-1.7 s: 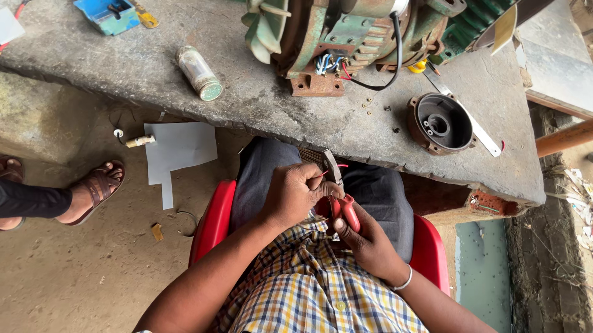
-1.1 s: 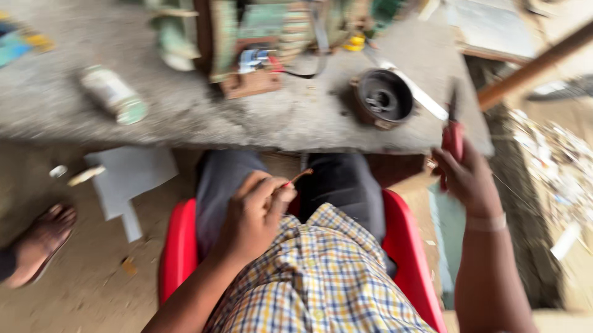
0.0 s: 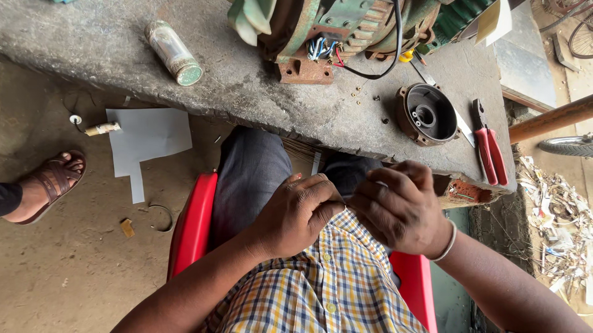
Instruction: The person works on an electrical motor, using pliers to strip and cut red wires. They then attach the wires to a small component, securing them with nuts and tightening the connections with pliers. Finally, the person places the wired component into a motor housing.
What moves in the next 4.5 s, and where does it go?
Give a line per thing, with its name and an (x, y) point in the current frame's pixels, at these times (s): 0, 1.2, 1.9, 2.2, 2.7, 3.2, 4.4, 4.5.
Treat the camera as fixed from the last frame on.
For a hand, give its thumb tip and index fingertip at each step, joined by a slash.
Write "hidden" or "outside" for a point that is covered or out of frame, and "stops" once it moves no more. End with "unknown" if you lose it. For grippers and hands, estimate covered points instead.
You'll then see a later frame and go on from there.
left hand: (342, 206)/(334, 205) (339, 196)/(334, 195) (334, 192)/(332, 193) stops
right hand: (352, 212)/(354, 198) (344, 193)/(343, 198) (354, 207)/(358, 189) (350, 208)/(355, 192) (355, 208)/(363, 184) (359, 207)/(366, 193) (357, 205)/(368, 200) (356, 207)/(365, 198)

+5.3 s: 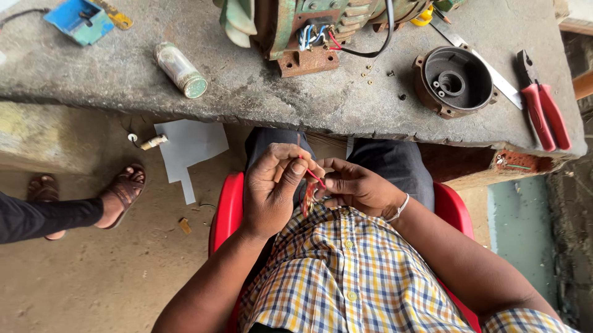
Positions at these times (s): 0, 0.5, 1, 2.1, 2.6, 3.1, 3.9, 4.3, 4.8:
small red switch plate with brass contacts and red wires: (310, 190) (348, 195) (363, 205) (335, 179) (312, 156) (307, 156) (315, 161) (322, 158) (328, 166)
small brass nut: (370, 81) (370, 81) (370, 81) hidden hidden hidden (338, 169) (338, 166) (341, 173)
left hand: (301, 166)/(305, 161) (344, 206)/(343, 200) (357, 207)/(355, 201) (332, 182)/(331, 179) (322, 165)/(318, 162) (319, 164)/(314, 162) (323, 170)/(314, 132) (326, 170)/(306, 154) (335, 179)/(333, 149)
right hand: (328, 179)/(315, 170) (346, 162)/(346, 175) (355, 168)/(346, 169) (365, 81)/(366, 77) (336, 181)/(334, 173) (327, 184)/(323, 171) (341, 173)/(345, 164) (343, 171)/(351, 163) (348, 171)/(353, 166)

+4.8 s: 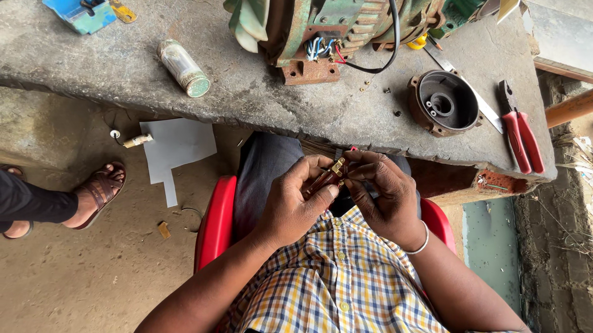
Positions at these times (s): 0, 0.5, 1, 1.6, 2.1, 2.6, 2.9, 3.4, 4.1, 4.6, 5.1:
left hand: (334, 189)/(333, 160) (337, 189)/(338, 164) (340, 193)/(341, 173) (343, 197)/(342, 171) (341, 201)/(342, 172) (332, 187)/(333, 169) (333, 189)/(334, 172) (335, 194)/(335, 175) (323, 180)/(321, 167) (328, 188)/(324, 174) (324, 178)/(316, 169)
right hand: (347, 182)/(353, 177) (347, 183)/(353, 179) (350, 186)/(353, 181) (348, 189)/(353, 181) (350, 188)/(352, 180) (343, 198)/(338, 192) (340, 197)/(337, 191) (345, 185)/(345, 177) (330, 186)/(333, 183) (341, 177)/(343, 173) (332, 178)/(332, 175)

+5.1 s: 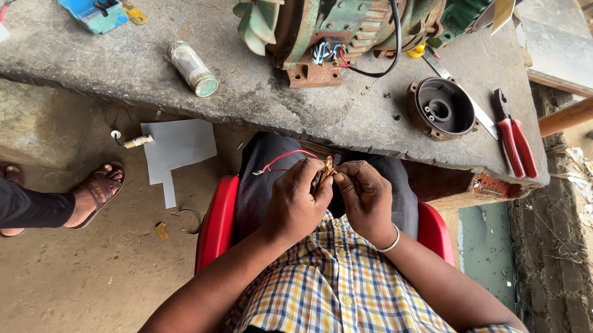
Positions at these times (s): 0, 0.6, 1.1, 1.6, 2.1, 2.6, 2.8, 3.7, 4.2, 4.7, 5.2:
small red switch plate with brass contacts and red wires: (325, 173) (320, 166) (328, 170) (324, 169) (318, 171) (317, 170) (315, 171) (314, 168) (314, 169) (321, 171) (329, 175)
small brass nut: (362, 93) (362, 93) (362, 93) (362, 93) hidden hidden hidden (325, 169) (323, 169) hidden hidden
left hand: (331, 177)/(324, 167) (327, 173)/(321, 162) (328, 173)/(325, 169) (331, 176)/(323, 173) (326, 179)/(315, 174) (326, 179)/(315, 172) (324, 178)/(313, 171) (322, 176)/(311, 167) (321, 176)/(310, 170) (322, 175)/(313, 170) (327, 183)/(321, 178)
right hand: (338, 177)/(339, 174) (343, 177)/(340, 166) (336, 175)/(338, 168) (363, 150)/(358, 147) (377, 91)/(374, 90) (369, 99)/(366, 96) (370, 102)/(369, 99) (334, 173)/(333, 166) (329, 175)/(332, 166) (330, 173)/(331, 169) (333, 166)/(341, 182)

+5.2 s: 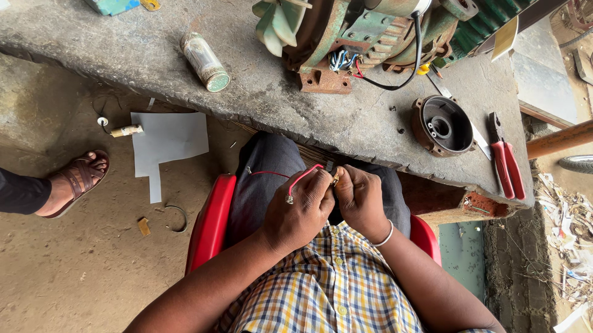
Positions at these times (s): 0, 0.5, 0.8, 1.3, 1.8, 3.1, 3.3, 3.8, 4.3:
red-handled pliers: (503, 154) (503, 154) (503, 154) (503, 154) (503, 154) (503, 154) (503, 154) (503, 154) (558, 160)
small red switch plate with brass contacts and red wires: (333, 179) (328, 175) (334, 180) (338, 186) (334, 178) (332, 178) (337, 175) (313, 164) (298, 163)
left hand: (331, 187)/(326, 182) (326, 183)/(322, 178) (327, 188)/(328, 175) (329, 190)/(332, 176) (333, 188)/(334, 167) (329, 186)/(329, 174) (330, 188)/(332, 173) (318, 179)/(315, 167) (312, 175)/(311, 160)
right hand: (336, 171)/(341, 188) (334, 185)/(339, 179) (335, 179)/(341, 191) (333, 183)/(339, 188) (336, 185)/(343, 180) (340, 185)/(345, 180) (337, 181)/(342, 189) (507, 159)/(537, 151) (557, 176)/(525, 172)

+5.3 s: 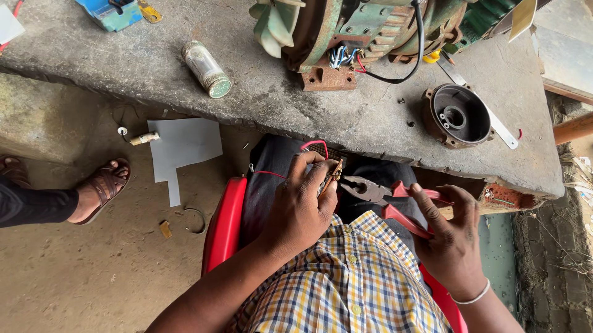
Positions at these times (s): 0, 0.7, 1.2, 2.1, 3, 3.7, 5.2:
red-handled pliers: (394, 199) (389, 224) (388, 194) (391, 214) (383, 196) (385, 217) (380, 194)
small red switch plate with brass contacts and red wires: (333, 176) (348, 186) (329, 171) (352, 185) (330, 176) (342, 186) (329, 172)
left hand: (334, 185)/(331, 162) (341, 198)/(354, 172) (329, 181)/(330, 156) (342, 197)/(355, 171) (328, 185)/(329, 159) (335, 192)/(347, 169) (327, 182)/(331, 156)
right hand: (418, 223)/(415, 187) (403, 263)/(376, 222) (405, 223)/(410, 181) (404, 253)/(389, 206) (394, 226)/(405, 179) (400, 250)/(386, 213) (402, 220)/(401, 177)

